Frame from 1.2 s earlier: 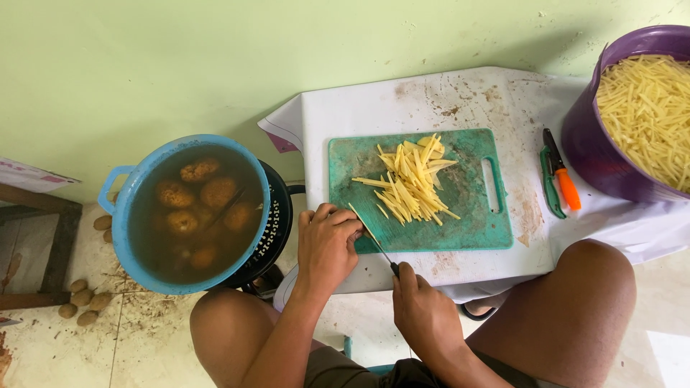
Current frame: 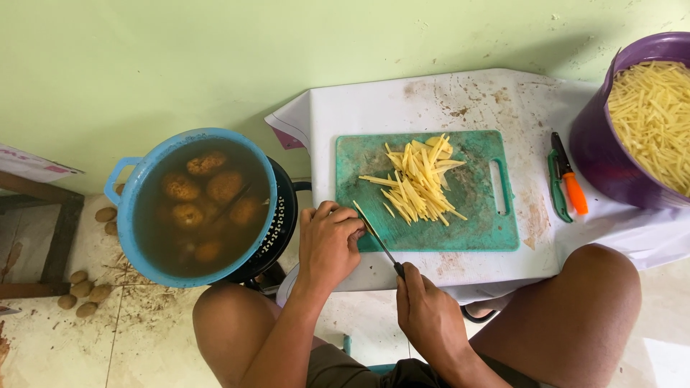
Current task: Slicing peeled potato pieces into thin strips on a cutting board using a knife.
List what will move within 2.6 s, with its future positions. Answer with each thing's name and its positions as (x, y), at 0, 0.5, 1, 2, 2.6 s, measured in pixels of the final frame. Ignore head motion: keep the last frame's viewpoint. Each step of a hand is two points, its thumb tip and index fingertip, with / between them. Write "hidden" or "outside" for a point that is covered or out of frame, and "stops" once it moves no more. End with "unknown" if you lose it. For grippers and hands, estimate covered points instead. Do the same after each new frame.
black-handled kitchen knife: (387, 251) (384, 250) (390, 261) (419, 246) (413, 248)
left hand: (351, 233)/(361, 232) (350, 233)/(361, 231) (349, 233)/(360, 233) (373, 235)/(377, 225) (420, 254)/(392, 212)
right hand: (401, 284)/(408, 268) (396, 284)/(404, 269) (404, 297)/(414, 280) (433, 272)/(439, 246) (428, 275)/(432, 251)

